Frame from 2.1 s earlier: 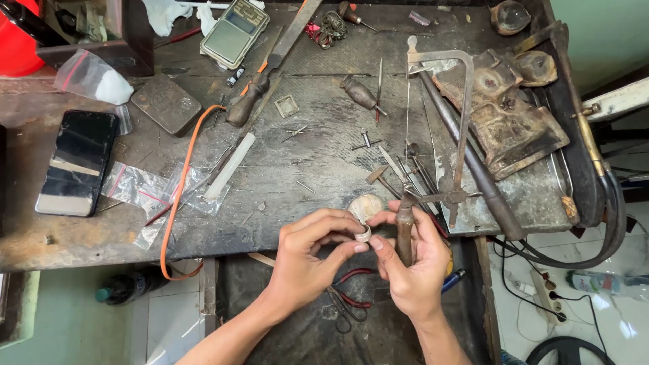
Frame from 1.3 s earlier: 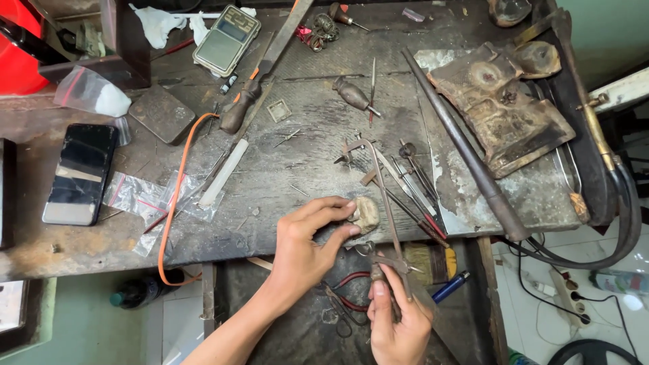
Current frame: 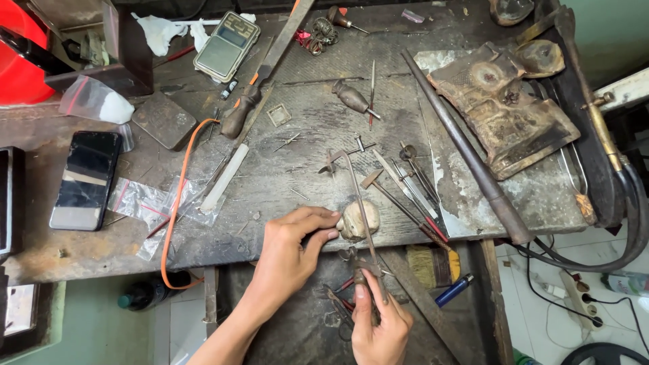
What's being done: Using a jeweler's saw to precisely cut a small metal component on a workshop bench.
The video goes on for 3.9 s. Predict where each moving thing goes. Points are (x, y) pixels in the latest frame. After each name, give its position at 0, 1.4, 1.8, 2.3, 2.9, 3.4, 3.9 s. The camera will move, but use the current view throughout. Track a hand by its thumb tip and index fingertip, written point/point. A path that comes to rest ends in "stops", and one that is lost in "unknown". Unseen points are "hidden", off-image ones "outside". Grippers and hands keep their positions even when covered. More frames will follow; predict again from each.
jeweler's saw with wooden handle: (365, 225) (331, 233) (330, 233) (330, 234) (340, 250) (346, 226) (343, 226)
left hand: (334, 229)/(339, 223) (325, 230)/(326, 236) (326, 230)/(325, 237) (324, 230)/(326, 238) (327, 230)/(327, 236) (331, 230)/(333, 229) (329, 230)/(332, 232)
right hand: (361, 290)/(363, 271) (356, 283)/(354, 262) (356, 283)/(353, 262) (353, 285)/(354, 263) (366, 304)/(357, 279) (360, 285)/(367, 269) (353, 283)/(359, 264)

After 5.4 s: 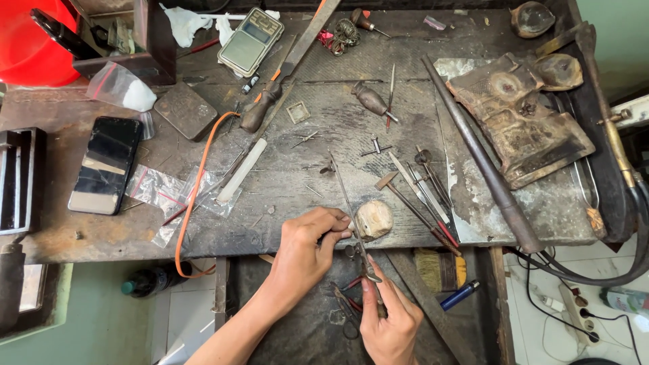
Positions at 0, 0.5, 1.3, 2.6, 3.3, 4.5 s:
jeweler's saw with wooden handle: (356, 228) (363, 248) (357, 229) (363, 227) (375, 243) (365, 229)
right hand: (367, 281)/(371, 262) (376, 301)/(376, 287) (369, 286)/(375, 270) (373, 286)/(375, 268) (385, 302)/(380, 290) (373, 289)/(376, 272)

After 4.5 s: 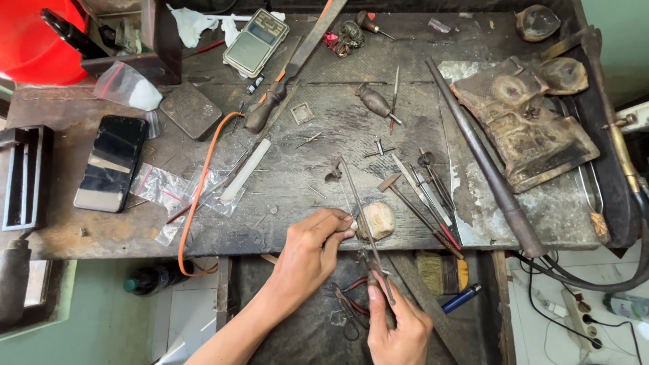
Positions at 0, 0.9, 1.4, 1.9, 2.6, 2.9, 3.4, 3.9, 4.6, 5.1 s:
jeweler's saw with wooden handle: (367, 229) (362, 227) (358, 232) (374, 251) (361, 231) (361, 237) (378, 251) (364, 233) (365, 242) (381, 246)
right hand: (375, 290)/(377, 273) (374, 288)/(383, 276) (374, 288)/(376, 269) (384, 310)/(383, 298) (373, 290)/(379, 273) (374, 293)/(377, 278) (387, 310)/(391, 303) (377, 289)/(379, 273) (373, 297)/(376, 286) (385, 302)/(391, 295)

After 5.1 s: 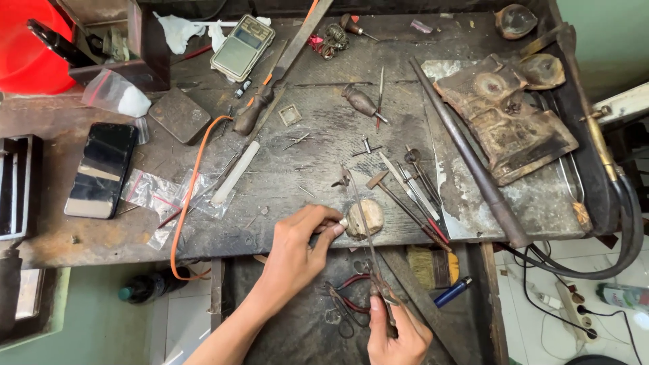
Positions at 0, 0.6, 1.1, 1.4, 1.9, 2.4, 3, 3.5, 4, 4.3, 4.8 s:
jeweler's saw with wooden handle: (369, 243) (350, 228) (352, 240) (361, 260) (352, 231) (348, 228) (365, 250) (351, 228) (348, 229) (352, 240) (365, 248)
left hand: (340, 227)/(341, 223) (338, 225)/(337, 230) (337, 225)/(332, 234) (339, 225)/(338, 230) (339, 227)/(339, 227) (336, 225)/(337, 227) (341, 226)/(341, 223) stops
right hand: (375, 298)/(381, 291) (364, 285)/(370, 270) (364, 291)/(365, 273) (371, 309)/(373, 294) (365, 286)/(370, 273) (363, 286)/(368, 271) (375, 304)/(372, 301) (365, 286)/(372, 274) (366, 285)/(367, 270) (365, 295)/(369, 278) (379, 302)/(373, 297)

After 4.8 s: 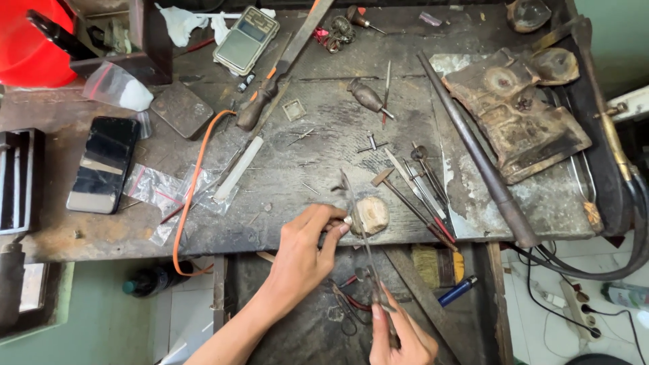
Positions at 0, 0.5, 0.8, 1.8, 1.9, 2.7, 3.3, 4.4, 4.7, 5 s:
jeweler's saw with wooden handle: (367, 246) (355, 229) (353, 229) (345, 239) (346, 239) (357, 232) (338, 229) (357, 237) (347, 224) (341, 224)
left hand: (344, 225)/(343, 220) (341, 225)/(343, 225) (342, 225)/(343, 226) (334, 226)/(330, 240) (337, 226)/(335, 236) (342, 223)/(341, 220) (338, 222)/(340, 227) (344, 223)/(343, 212) (342, 224)/(339, 228) (336, 224)/(333, 233)
right hand: (380, 301)/(374, 297) (368, 286)/(376, 277) (368, 285)/(372, 271) (372, 290)/(368, 270) (370, 291)/(368, 270) (373, 287)/(375, 268) (365, 279)/(365, 257) (376, 292)/(375, 273) (368, 278)/(370, 259) (367, 278)/(364, 258)

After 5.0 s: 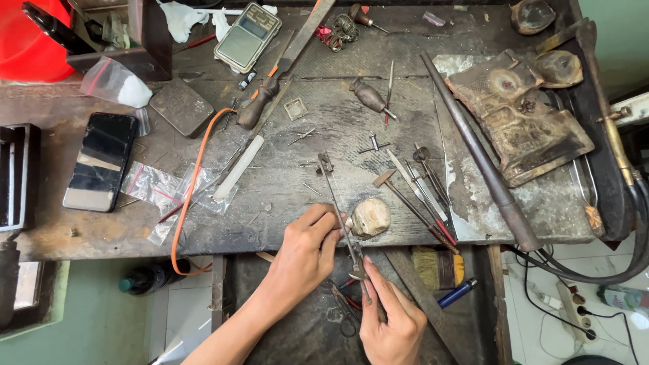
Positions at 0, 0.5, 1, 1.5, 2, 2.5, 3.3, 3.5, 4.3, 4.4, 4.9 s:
jeweler's saw with wooden handle: (343, 227) (349, 240) (358, 246) (344, 229) (345, 233) (356, 258) (346, 229) (346, 229) (345, 233) (345, 232) (358, 256)
left hand: (338, 227)/(334, 237) (339, 227)/(334, 239) (345, 227)/(346, 221) (340, 228)/(337, 235) (338, 228)/(335, 237) (341, 228)/(338, 238) (343, 229)/(341, 227) (342, 228)/(343, 231) (339, 228)/(339, 235) (339, 228)/(339, 234) (345, 227)/(346, 228)
right hand: (368, 283)/(366, 262) (372, 297)/(369, 277) (381, 302)/(380, 282) (368, 284)/(368, 264) (370, 292)/(367, 269) (379, 318)/(373, 293) (372, 284)/(371, 262) (372, 284)/(371, 263) (371, 291)/(370, 266) (373, 292)/(371, 268) (373, 308)/(376, 287)

